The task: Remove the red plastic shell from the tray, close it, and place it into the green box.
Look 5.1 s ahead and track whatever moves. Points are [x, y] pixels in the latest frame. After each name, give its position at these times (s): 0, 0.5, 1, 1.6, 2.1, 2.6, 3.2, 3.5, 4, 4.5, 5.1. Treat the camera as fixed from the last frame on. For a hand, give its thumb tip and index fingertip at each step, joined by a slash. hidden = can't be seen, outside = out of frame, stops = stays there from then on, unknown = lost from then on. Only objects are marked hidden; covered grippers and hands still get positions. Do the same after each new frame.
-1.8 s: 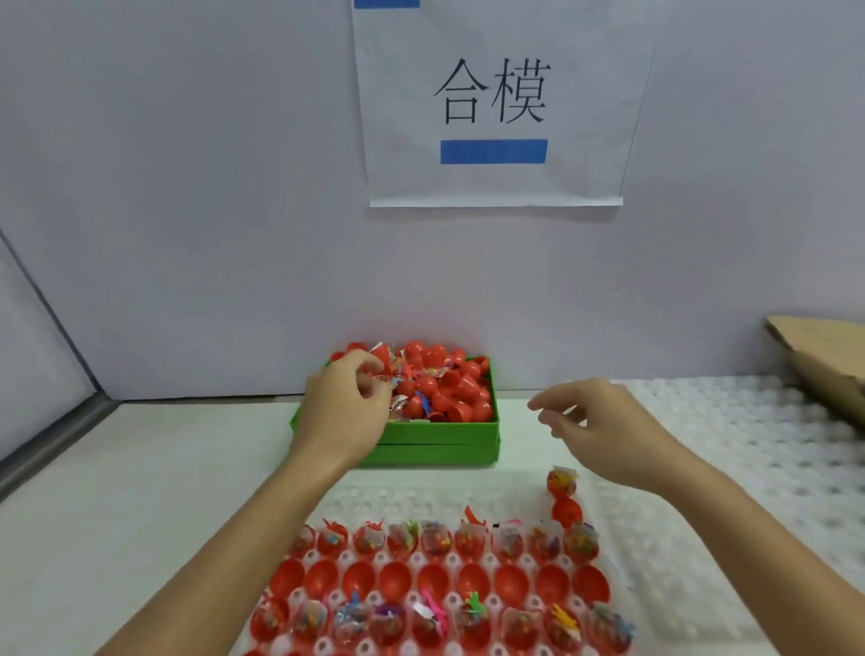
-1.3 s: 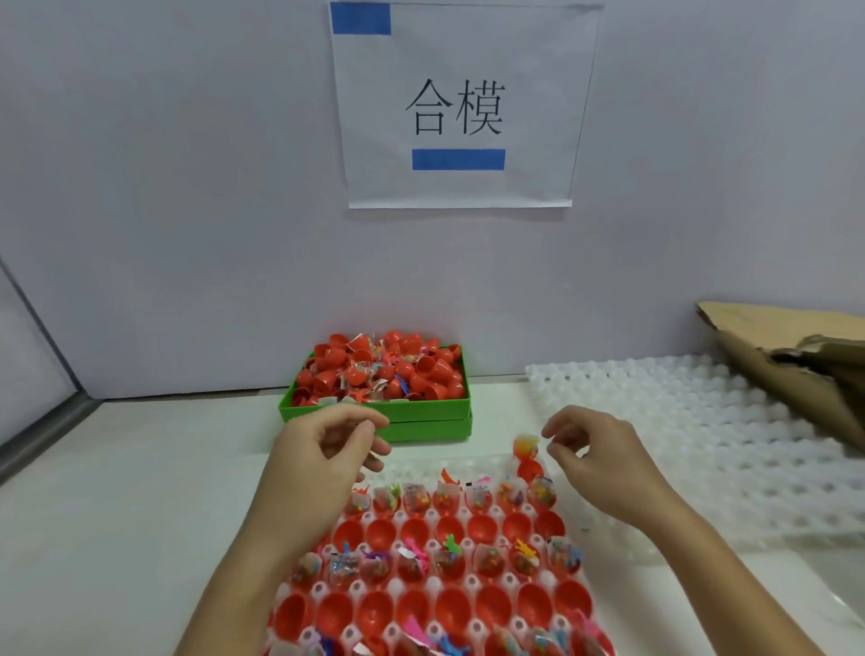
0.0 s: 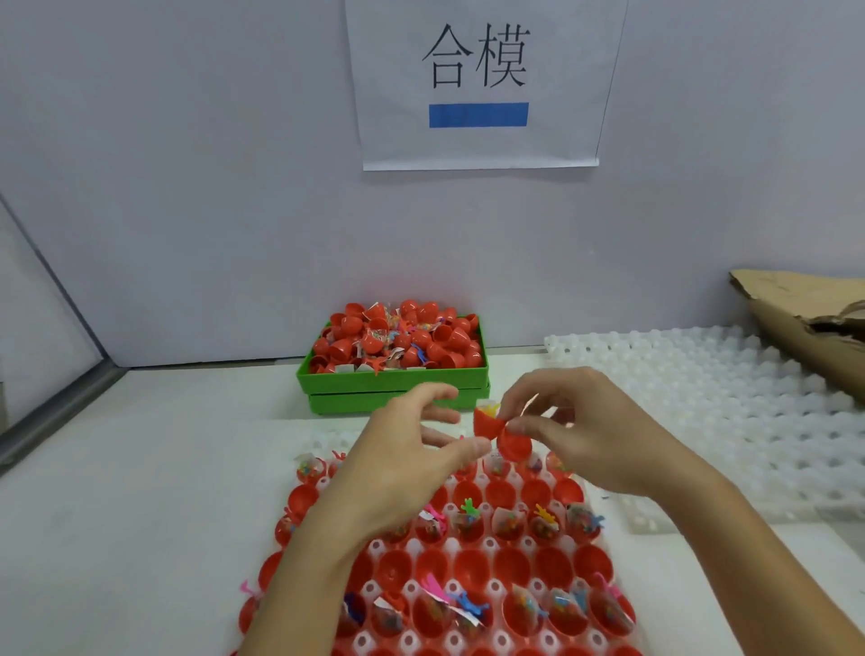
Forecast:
red plastic egg shell: [501, 431] [454, 491] [475, 490] [488, 497] [487, 500] [487, 497] [488, 496] [488, 492] [483, 497] [484, 492] [489, 493]
small yellow toy: [489, 408] [429, 482] [454, 495] [469, 502] [478, 508] [474, 504] hidden hidden hidden hidden hidden
left hand: [490, 437]/[470, 384] [471, 516]/[450, 467] [481, 521]/[463, 476] [491, 531]/[477, 489] [488, 529]/[475, 482] [491, 525]/[467, 509] [478, 516]/[488, 483] [482, 510]/[497, 480] [475, 513]/[489, 502] [476, 510]/[482, 476] [480, 513]/[491, 480]
right hand: [509, 421]/[500, 427] [475, 506]/[460, 459] [493, 491]/[482, 459] [499, 487]/[471, 478] [498, 491]/[464, 474] [492, 496]/[485, 470] [490, 536]/[486, 471] [497, 513]/[479, 465] [488, 527]/[477, 480] [490, 523]/[488, 479] [508, 500]/[486, 475]

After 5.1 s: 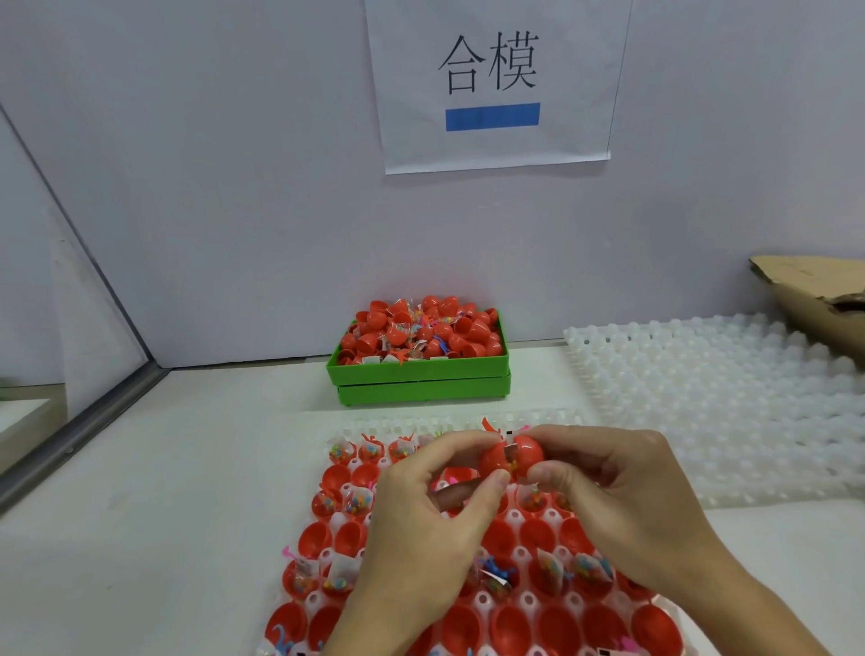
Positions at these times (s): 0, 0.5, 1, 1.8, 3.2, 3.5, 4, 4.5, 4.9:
red plastic egg shell: [512, 457] [508, 462] [507, 472] [506, 483] [497, 469] [500, 475] [510, 451] [498, 460] [498, 466]
left hand: [504, 477]/[514, 443] [504, 480]/[516, 442] [499, 485]/[513, 453] [472, 492]/[499, 473] [515, 459]/[516, 437] [503, 473]/[512, 439] [494, 468]/[495, 437] [505, 478]/[502, 431] [502, 480]/[509, 434]
right hand: [531, 466]/[509, 438] [517, 480]/[503, 435] [524, 485]/[503, 461] [525, 493]/[501, 484] [504, 469]/[473, 450] [500, 473]/[477, 451] [484, 483]/[491, 425] [521, 469]/[503, 435] [529, 472]/[503, 450]

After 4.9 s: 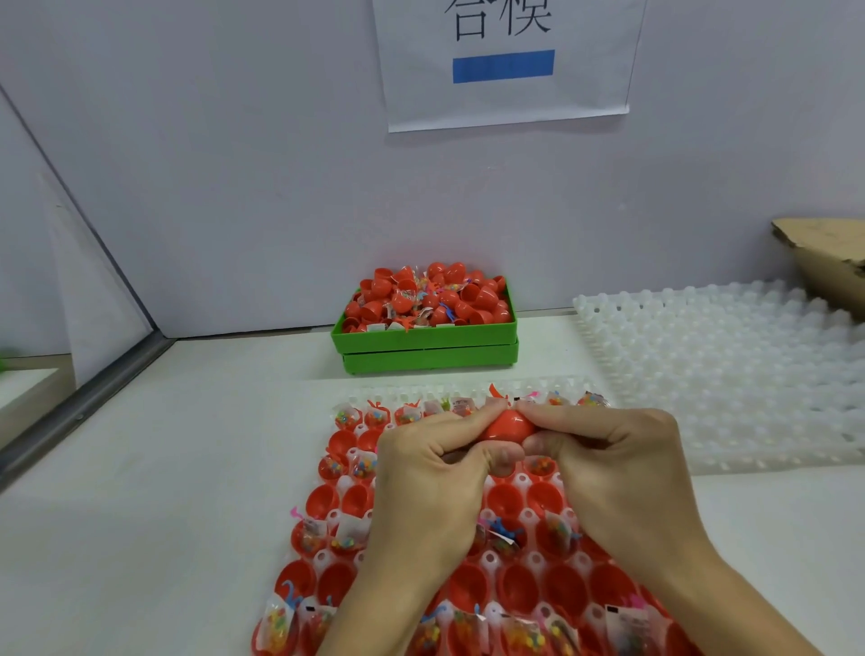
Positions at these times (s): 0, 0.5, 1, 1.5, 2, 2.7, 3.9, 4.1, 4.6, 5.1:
left hand: [510, 442]/[518, 395] [506, 437]/[519, 394] [504, 443]/[518, 398] [509, 437]/[523, 388] [508, 440]/[519, 394] [510, 433]/[532, 393] [515, 437]/[527, 392] [511, 440]/[512, 398] [525, 403]/[531, 388] [498, 417]/[522, 396]
right hand: [538, 435]/[513, 410] [520, 435]/[515, 411] [535, 438]/[510, 408] [529, 431]/[514, 406] [536, 435]/[516, 406] [525, 432]/[517, 397] [507, 432]/[494, 396] [476, 454]/[480, 420] [493, 445]/[486, 405] [484, 456]/[487, 409]

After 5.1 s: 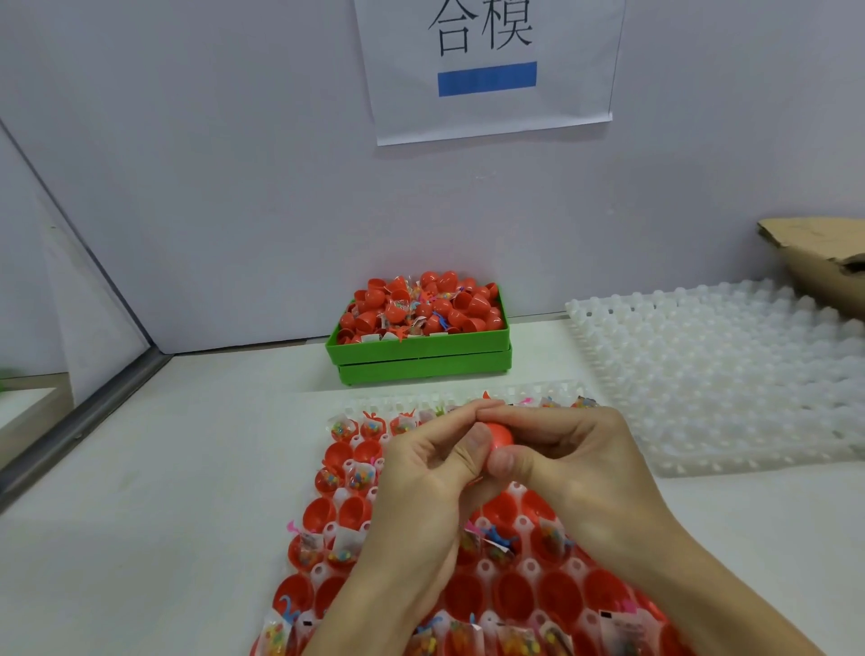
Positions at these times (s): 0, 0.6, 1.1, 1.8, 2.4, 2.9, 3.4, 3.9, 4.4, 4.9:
red plastic egg shell: [496, 438] [496, 429] [494, 424] [499, 429] [499, 433] [498, 416] [499, 422] [510, 429] [519, 440] [520, 450]
small yellow toy: hidden hidden hidden hidden hidden [487, 426] [488, 422] [523, 396] [522, 421] [508, 432]
left hand: [488, 426]/[512, 404] [485, 431]/[491, 412] [494, 441]/[497, 400] [503, 443]/[511, 408] [490, 450]/[495, 401] [467, 422]/[483, 388] [489, 425]/[479, 399] [494, 447]/[491, 410] [509, 457]/[508, 418] [524, 463]/[526, 422]
right hand: [475, 466]/[474, 420] [475, 477]/[485, 392] [515, 442]/[500, 399] [529, 438]/[504, 410] [476, 464]/[484, 405] [524, 418]/[507, 397] [528, 416]/[508, 404] [546, 395]/[547, 403] [553, 419]/[545, 420] [542, 430]/[532, 433]

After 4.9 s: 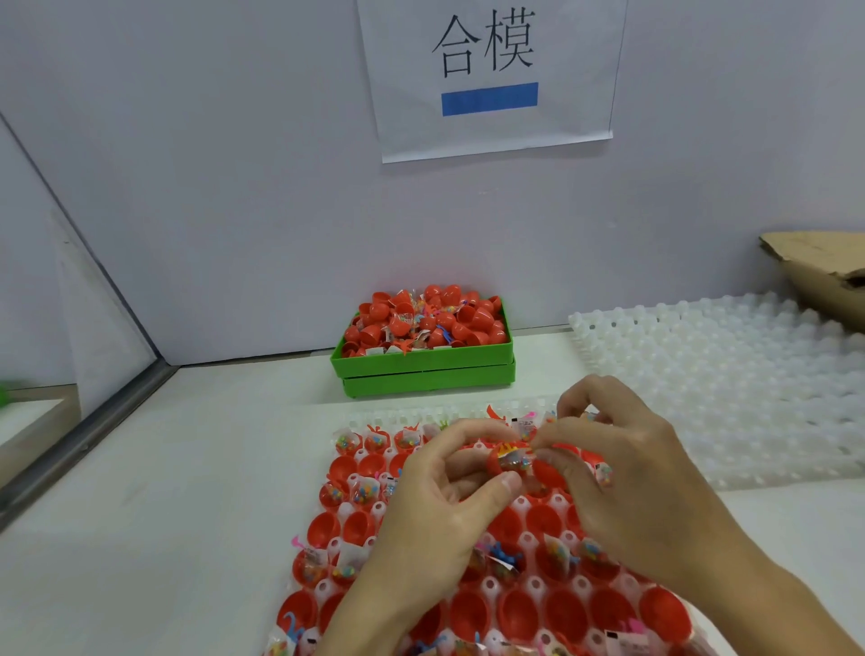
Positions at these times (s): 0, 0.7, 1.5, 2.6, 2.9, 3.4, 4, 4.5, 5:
red plastic egg shell: [524, 467] [516, 450] [508, 452] [507, 452] [510, 454] [507, 468] [497, 448] [501, 444] [497, 454]
left hand: [528, 480]/[530, 438] [515, 476]/[518, 438] [508, 457]/[519, 433] [497, 468]/[511, 436] [502, 467]/[513, 431] [497, 477]/[515, 441] [498, 462]/[505, 422] [517, 459]/[505, 405] [503, 457]/[510, 424]
right hand: [546, 446]/[536, 449] [530, 469]/[515, 427] [504, 481]/[515, 450] [518, 470]/[502, 434] [524, 468]/[506, 446] [534, 475]/[502, 462] [491, 466]/[480, 432] [512, 429]/[484, 418] [501, 439]/[474, 424]

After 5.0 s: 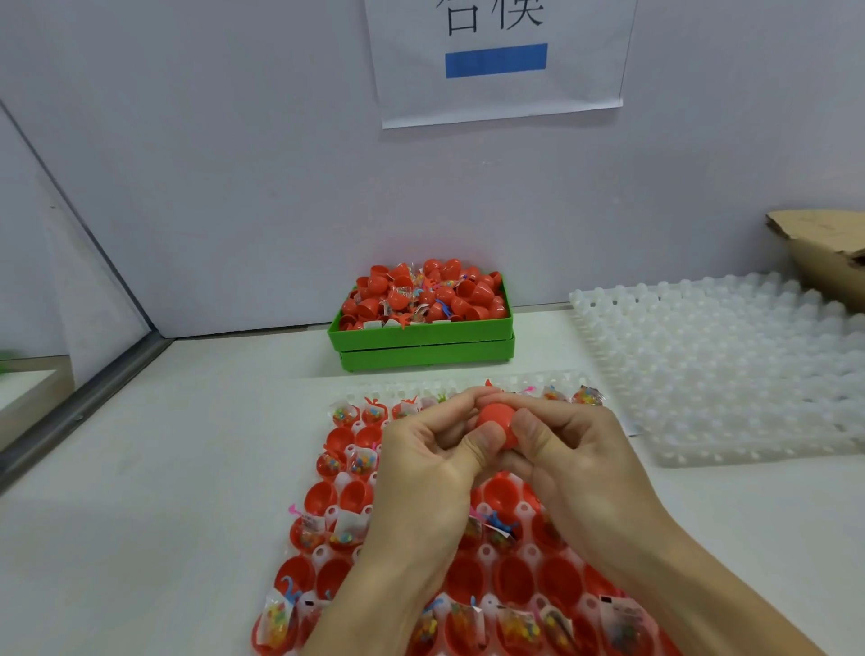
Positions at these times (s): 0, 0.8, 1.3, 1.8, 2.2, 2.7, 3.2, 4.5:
red plastic egg shell: [497, 423] [498, 426] [517, 413] [509, 419] [508, 419] [492, 418] [510, 418] [493, 397]
left hand: [503, 426]/[511, 394] [501, 420]/[521, 397] [530, 436]/[535, 397] [514, 439]/[513, 405] [504, 421]/[536, 397] [499, 411]/[520, 390] [543, 447]/[519, 389] [505, 412]/[511, 376]
right hand: [502, 408]/[475, 393] [505, 411]/[471, 401] [546, 366]/[469, 418] [514, 428]/[508, 399] [513, 423]/[515, 419] [500, 408]/[477, 411] [501, 406]/[479, 405] [519, 389]/[492, 386]

